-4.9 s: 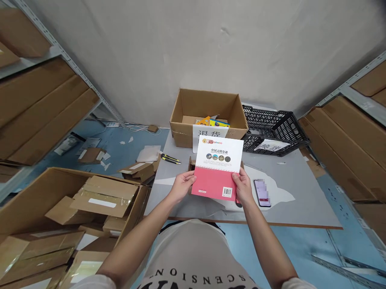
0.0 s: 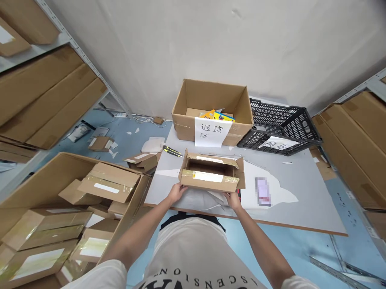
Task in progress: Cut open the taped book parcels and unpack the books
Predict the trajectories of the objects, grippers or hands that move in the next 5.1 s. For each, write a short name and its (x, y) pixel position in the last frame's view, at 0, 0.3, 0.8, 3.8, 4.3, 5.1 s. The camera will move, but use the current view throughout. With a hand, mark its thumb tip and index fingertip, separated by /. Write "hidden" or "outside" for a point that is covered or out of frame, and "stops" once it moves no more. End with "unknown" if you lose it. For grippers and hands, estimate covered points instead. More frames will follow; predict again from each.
opened empty cardboard box: (212, 171) (170, 158) (116, 145) (149, 153) stops
taped cardboard parcel with white labels: hidden hidden hidden (43, 192) (112, 179) (208, 180)
left hand: (189, 188)/(188, 186) (153, 177)/(154, 174) (102, 164)/(103, 160) outside/(20, 182) (42, 176)/(92, 164) (180, 170)/(190, 164)

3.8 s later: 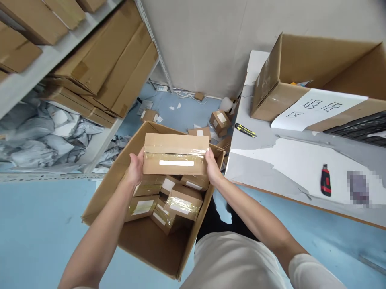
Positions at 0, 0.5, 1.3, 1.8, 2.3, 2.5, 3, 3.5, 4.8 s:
taped cardboard parcel with white labels: (176, 154) (247, 151) (328, 166) (320, 161) (316, 161) (313, 161) (311, 161) (306, 160) (313, 163)
left hand: (131, 151)/(154, 142) (204, 140)/(221, 134) (307, 152)/(302, 146) (300, 148)/(294, 144) (294, 152)/(283, 144) (289, 152)/(279, 145) (292, 151)/(284, 146) (281, 172)/(277, 160) (297, 155)/(289, 154)

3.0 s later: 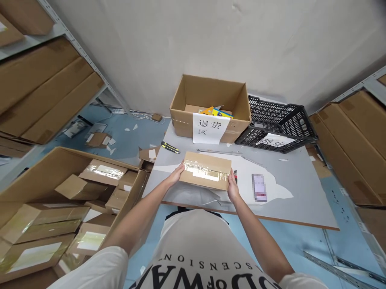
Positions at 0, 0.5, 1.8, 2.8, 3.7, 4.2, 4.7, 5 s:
left hand: (185, 165)/(188, 161) (183, 185)/(185, 174) (190, 167)/(190, 167) (185, 172)/(186, 167) (185, 181)/(186, 178) (187, 166)/(187, 169) (190, 168)/(188, 166) (189, 168)/(187, 165)
right hand: (231, 175)/(232, 169) (222, 195)/(225, 180) (229, 171)/(227, 179) (233, 181)/(230, 177) (225, 191)/(224, 183) (231, 173)/(233, 184) (230, 172)/(229, 177) (232, 172)/(228, 176)

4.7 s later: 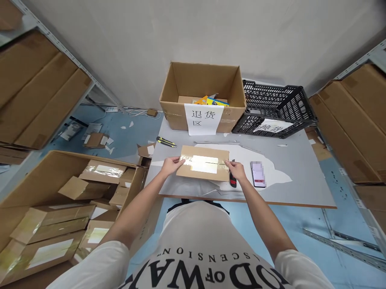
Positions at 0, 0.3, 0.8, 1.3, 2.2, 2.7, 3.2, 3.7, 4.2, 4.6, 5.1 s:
red and black utility knife: (233, 177) (233, 177) (233, 177) (233, 177) (233, 177) (233, 177) (233, 177) (233, 177) (233, 177) (233, 177) (230, 168)
left hand: (185, 161)/(184, 159) (184, 161)/(183, 158) (182, 178)/(183, 172) (180, 168)/(182, 164) (183, 162)/(183, 159) (183, 182)/(185, 176) (180, 171)/(181, 171) (183, 156)/(182, 158) (185, 162)/(184, 158) (184, 161)/(181, 155) (194, 179)/(195, 168)
right hand: (226, 161)/(225, 167) (227, 162)/(225, 165) (222, 184)/(223, 171) (225, 174)/(224, 172) (229, 161)/(225, 164) (222, 185)/(222, 175) (225, 174)/(224, 171) (224, 160)/(229, 169) (224, 159)/(226, 167) (235, 163)/(236, 164) (229, 176)/(235, 170)

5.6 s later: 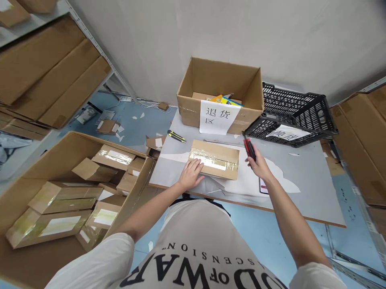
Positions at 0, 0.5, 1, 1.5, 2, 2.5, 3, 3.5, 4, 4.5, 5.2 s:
red and black utility knife: (249, 147) (195, 154) (197, 154) (209, 156) hidden (284, 149) (294, 160) (292, 158) (280, 157) (275, 154) (267, 171)
right hand: (248, 157)/(251, 144) (213, 158)/(201, 151) (211, 158)/(200, 152) (216, 157)/(205, 155) (243, 162)/(226, 158) (269, 171)/(250, 164) (273, 178)/(259, 168) (252, 179)/(252, 170) (251, 182)/(251, 172) (252, 182)/(250, 172) (253, 193)/(249, 182)

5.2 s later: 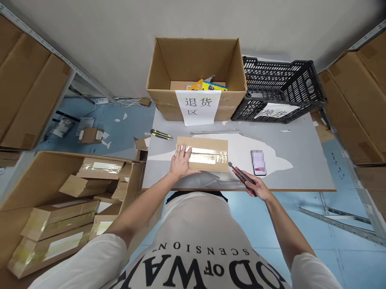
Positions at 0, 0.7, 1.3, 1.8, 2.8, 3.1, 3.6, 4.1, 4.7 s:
red and black utility knife: (242, 177) (249, 178) (235, 163) (233, 160) (228, 130) (227, 121) (221, 153) (216, 137) (197, 132)
left hand: (199, 170)/(191, 149) (200, 172)/(191, 149) (166, 145)/(173, 143) (163, 146)/(178, 148) (172, 178)/(192, 175) (168, 164)/(176, 168) (178, 138)/(193, 145) (177, 159)/(189, 153) (187, 173)/(194, 165)
right hand: (245, 182)/(241, 170) (253, 181)/(252, 170) (236, 164)/(234, 161) (235, 160)/(233, 158) unknown

